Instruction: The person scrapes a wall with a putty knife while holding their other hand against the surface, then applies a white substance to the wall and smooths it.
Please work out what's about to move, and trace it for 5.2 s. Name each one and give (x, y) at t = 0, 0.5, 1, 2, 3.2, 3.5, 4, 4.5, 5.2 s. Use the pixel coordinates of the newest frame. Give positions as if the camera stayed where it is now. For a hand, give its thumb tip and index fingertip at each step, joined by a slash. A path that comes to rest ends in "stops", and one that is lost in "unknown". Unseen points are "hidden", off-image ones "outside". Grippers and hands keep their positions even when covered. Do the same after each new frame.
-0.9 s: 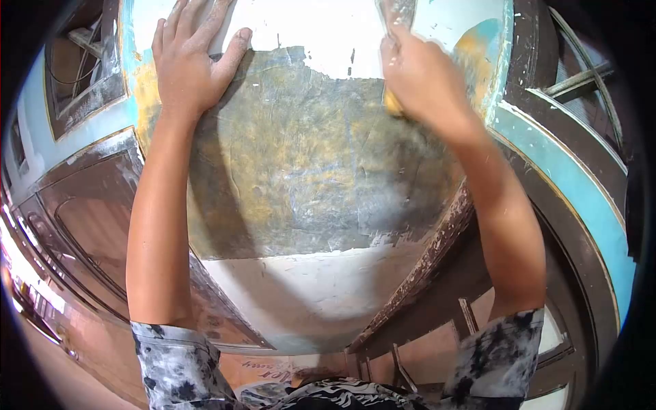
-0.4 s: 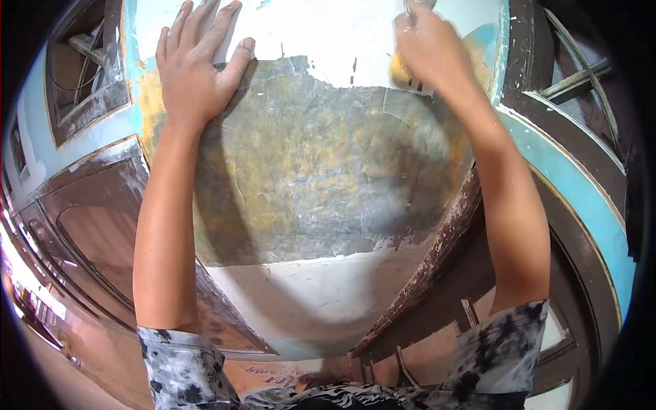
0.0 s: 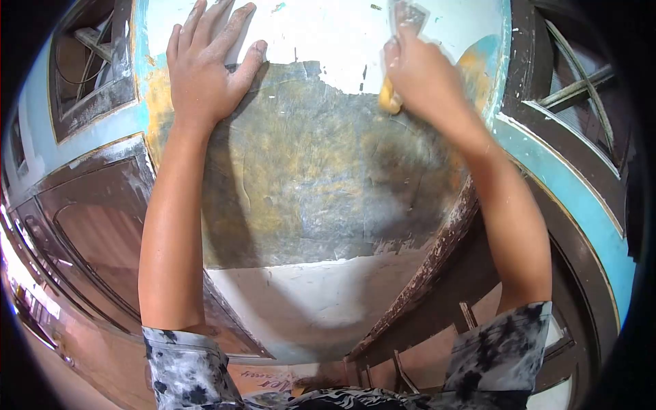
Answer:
putty knife with yellow handle: (400, 56) (367, 79) (395, 37) (384, 7) outside outside (434, 24) (455, 54) (468, 61)
right hand: (390, 47)/(394, 42) (367, 90)/(363, 47) (381, 53)/(378, 42) outside outside outside (419, 18)/outside (459, 48)/(463, 18) (465, 54)/(475, 37)

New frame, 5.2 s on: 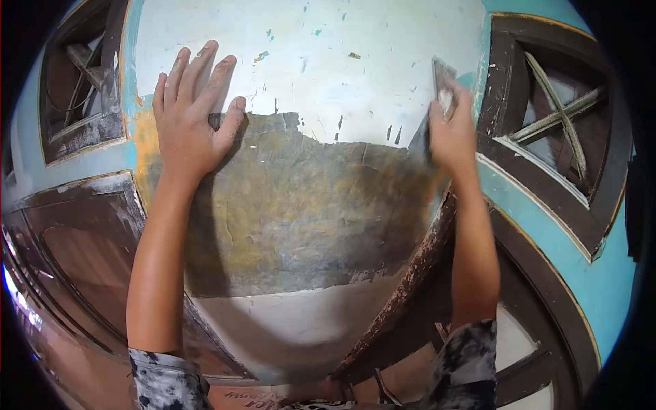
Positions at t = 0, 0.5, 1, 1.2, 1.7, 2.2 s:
putty knife with yellow handle: (442, 102) (460, 92) (435, 120) (450, 99) (436, 138) (411, 191)
left hand: (235, 97)/(234, 59) (238, 100)/(238, 62) (240, 96)/(240, 59) (240, 96)/(240, 60) (237, 97)/(235, 60) (227, 105)/(220, 66)
right hand: (439, 96)/(451, 77) (453, 100)/(457, 74) (433, 124)/(442, 95) (443, 100)/(450, 76) (433, 131)/(446, 103) (409, 189)/(415, 158)

